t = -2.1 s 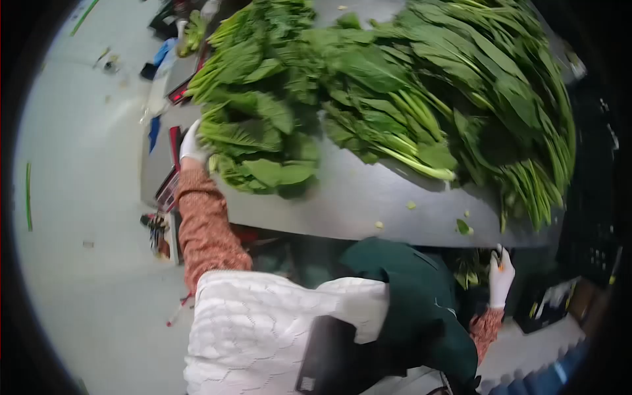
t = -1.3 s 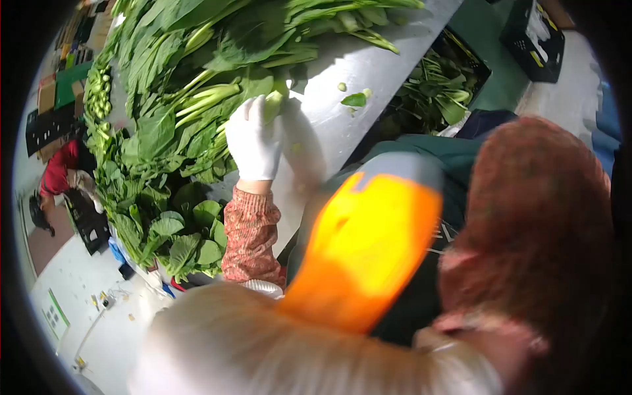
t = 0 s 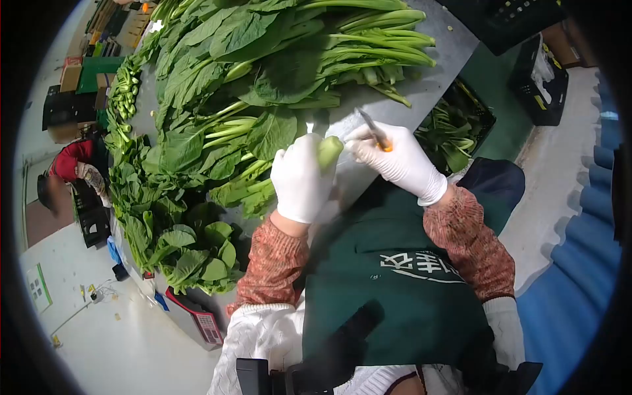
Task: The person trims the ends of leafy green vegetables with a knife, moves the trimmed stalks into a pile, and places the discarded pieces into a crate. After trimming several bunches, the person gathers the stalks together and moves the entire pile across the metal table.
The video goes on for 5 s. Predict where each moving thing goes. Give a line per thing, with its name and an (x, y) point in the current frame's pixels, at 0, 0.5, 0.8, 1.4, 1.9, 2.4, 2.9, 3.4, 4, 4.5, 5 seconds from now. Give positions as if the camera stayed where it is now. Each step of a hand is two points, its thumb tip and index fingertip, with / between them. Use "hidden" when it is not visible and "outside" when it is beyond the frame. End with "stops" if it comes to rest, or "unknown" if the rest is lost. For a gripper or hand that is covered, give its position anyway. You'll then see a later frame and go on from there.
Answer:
orange-handled knife: (380, 139) (362, 161) (374, 154) (366, 157) (383, 157) (361, 165) (384, 146) (375, 169) (384, 155) (367, 159) (401, 147)
leafy green stalk: (321, 158) (323, 165) (316, 192) (256, 196) (324, 182) (319, 172) (308, 165) (290, 164) (286, 125) (300, 172) (191, 189)
leafy green stalk: hidden hidden (246, 175) (240, 184) (259, 189) (284, 163) (298, 153) (309, 180) (301, 186) (303, 188) (189, 188)
loose green leaves with stems: hidden hidden (345, 165) (320, 183) (352, 149) (359, 132) (340, 174) (326, 197) (341, 187) (330, 196) (329, 183)
left hand: (337, 161)/(320, 136) (330, 179)/(328, 150) (311, 203)/(311, 176) (280, 167)/(277, 156) (329, 178)/(324, 160) (315, 167)/(303, 150) (320, 164)/(303, 142) (309, 187)/(305, 168) (305, 143)/(297, 117) (309, 201)/(316, 177) (140, 167)/(145, 144)
right hand: (353, 149)/(352, 146) (340, 170)/(324, 141) (363, 163)/(361, 153) (357, 163)/(353, 146) (358, 158)/(355, 156) (356, 158)/(339, 136) (351, 152)/(349, 141) (343, 191)/(331, 167) (349, 153)/(345, 151) (342, 164)/(315, 142) (385, 118)/(375, 111)

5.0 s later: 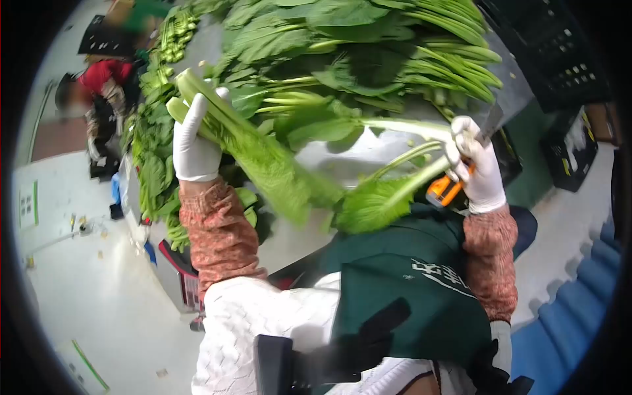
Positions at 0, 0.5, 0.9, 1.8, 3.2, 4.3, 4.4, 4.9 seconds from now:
orange-handled knife: (462, 170) (424, 177) (412, 180) (488, 170) (469, 179) (418, 182) (395, 180) (370, 150)
leafy green stalk: (232, 148) (220, 174) (229, 170) (149, 237) hidden hidden hidden hidden
leafy green stalk: (252, 143) (228, 150) (219, 143) (127, 229) hidden hidden hidden hidden
loose green leaves with stems: (390, 183) (361, 188) (355, 186) (469, 186) hidden hidden hidden hidden
pile of trimmed leafy greens: (163, 168) (163, 168) (163, 168) (163, 168) (163, 168) (192, 186) stops
left hand: (200, 104)/(209, 83) (150, 166)/(149, 151) (170, 173)/(176, 157) (114, 280)/(116, 263) (306, 156)/(303, 132) (205, 258)/(218, 246) (201, 249)/(210, 232) (195, 237)/(208, 223)
right hand: (457, 141)/(450, 131) (384, 192)/(375, 145) (385, 199)/(370, 168) (485, 179)/(490, 163) (460, 175)/(459, 162) (405, 187)/(401, 171) (377, 191)/(366, 167) (347, 211)/(339, 186)

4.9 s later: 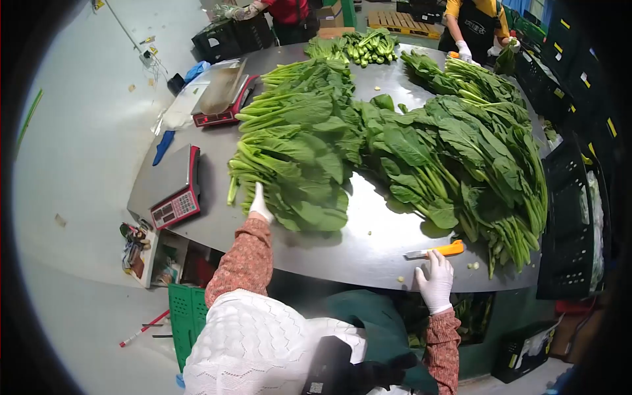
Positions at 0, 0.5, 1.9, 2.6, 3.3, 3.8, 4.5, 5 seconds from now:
pile of trimmed leafy greens: (296, 148) (288, 155) (278, 142) (307, 105) (314, 76) (312, 73) (304, 74) (308, 76)
left hand: (256, 180)/(273, 183) (262, 188)/(273, 193) (252, 199)/(259, 198) (276, 142)/(279, 144) (283, 97)/(290, 99) (277, 90)/(290, 99) (280, 117)/(289, 115) (292, 110)/(298, 104)
right hand: (418, 270)/(430, 252) (282, 245)/(280, 227) (261, 214)/(252, 186) (291, 154)/(287, 139) (301, 106)/(291, 93) (293, 107)/(285, 87) (248, 106)/(244, 92) (272, 100)/(275, 78)

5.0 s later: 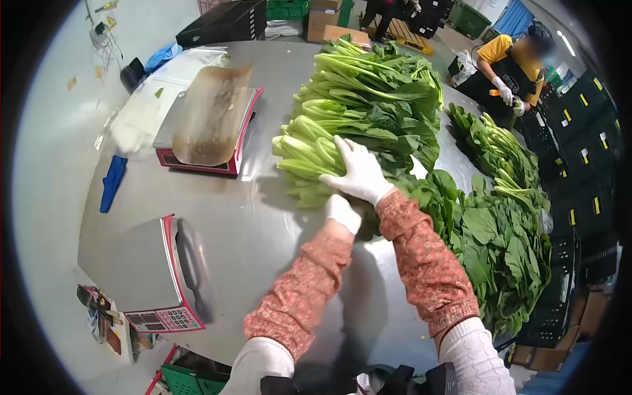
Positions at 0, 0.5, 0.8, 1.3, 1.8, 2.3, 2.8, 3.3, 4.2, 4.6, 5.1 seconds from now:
orange-handled knife: (472, 333) (472, 333) (472, 333) (472, 333) (472, 333) (472, 333) (472, 333) (469, 336) (468, 393) (476, 378) (501, 354)
pile of trimmed leafy greens: (360, 123) (359, 130) (360, 126) (362, 124) (359, 135) (357, 155) stops
left hand: (341, 183)/(350, 173) (359, 198)/(371, 209) (328, 199)/(332, 200) (321, 196)/(319, 211) (320, 214)/(320, 219) (314, 244)/(318, 246) (314, 282)/(315, 279) (351, 325)/(336, 311) (481, 367)/(487, 359) (489, 341)/(486, 339) (507, 322)/(509, 313)
right hand: (329, 179)/(338, 136) (339, 165)/(326, 140) (338, 170)/(326, 144) (339, 180)/(330, 149) (343, 205)/(342, 163) (408, 341)/(424, 324) (423, 380)/(432, 373) (466, 343)/(468, 334) (469, 391)/(475, 387) (478, 374)/(483, 369) (504, 350)/(505, 345)

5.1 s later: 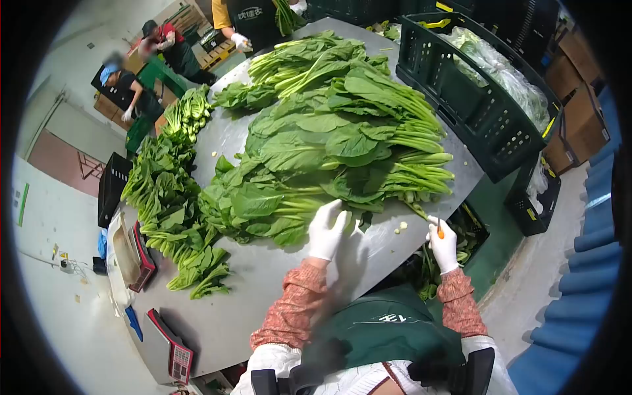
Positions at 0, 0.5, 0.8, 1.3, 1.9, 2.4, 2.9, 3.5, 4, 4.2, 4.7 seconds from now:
orange-handled knife: (439, 231) (455, 124) (408, 75) (381, 83) (385, 82) (401, 125) (361, 221) (387, 235) (389, 259) (391, 262) (394, 232)
bunch of untrimmed leafy greens: (375, 133) (375, 133) (376, 119) (373, 130) (374, 127) (385, 145) (315, 192) (329, 260) stops
leafy green stalk: hidden hidden hidden hidden hidden hidden hidden (294, 239) (297, 230) (316, 221) (358, 233)
left hand: (344, 214)/(339, 203) (398, 179)/(397, 171) (396, 154)/(392, 156) (395, 141)/(403, 158) (402, 137)/(409, 150) (411, 154)/(411, 149) (341, 238)/(342, 219) (304, 292)/(318, 289) (320, 230)/(306, 211) (322, 230)/(311, 217) (377, 248)/(369, 227)
right hand: (432, 226)/(428, 219) (448, 124)/(446, 116) (402, 79)/(402, 78) (374, 87)/(379, 92) (379, 87)/(387, 90) (398, 129)/(404, 123) (348, 220)/(360, 200) (377, 237)/(377, 229) (378, 258)/(378, 251) (380, 259)/(379, 247) (392, 227)/(389, 213)

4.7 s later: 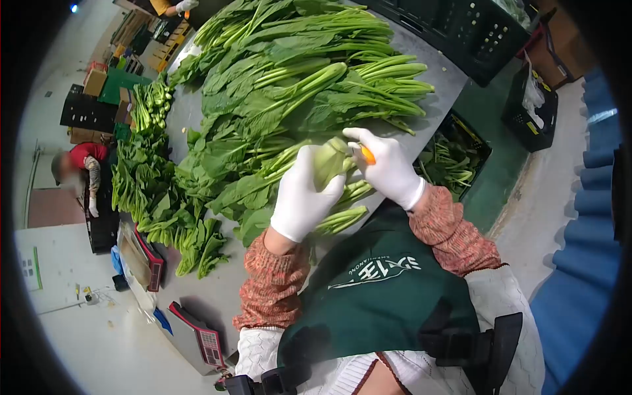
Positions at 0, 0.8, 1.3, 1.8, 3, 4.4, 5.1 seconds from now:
orange-handled knife: (365, 153) (422, 114) (474, 107) (354, 188) (415, 149) (348, 65) (461, 132)
leafy green stalk: (326, 163) (355, 149) (262, 157) (234, 213) (257, 174) (205, 217) (221, 212)
loose green leaves with stems: hidden (400, 168) (394, 143) (409, 155) hidden hidden hidden
leafy green stalk: hidden hidden (317, 198) (303, 206) (260, 150) (194, 198) (214, 195)
leafy green stalk: (296, 97) (296, 97) (296, 97) (296, 97) (296, 97) (298, 98) (381, 105)
left hand: (341, 174)/(326, 152) (382, 168)/(385, 149) (289, 163)/(292, 142) (250, 205)/(245, 205) (197, 155)/(195, 143) (209, 192)/(198, 186) (229, 190)/(220, 184)
right hand: (362, 148)/(355, 133) (391, 126)/(385, 116) (450, 113)/(445, 100) (343, 198)/(338, 185) (416, 112)/(408, 104) (337, 83)/(340, 67) (453, 123)/(451, 107)

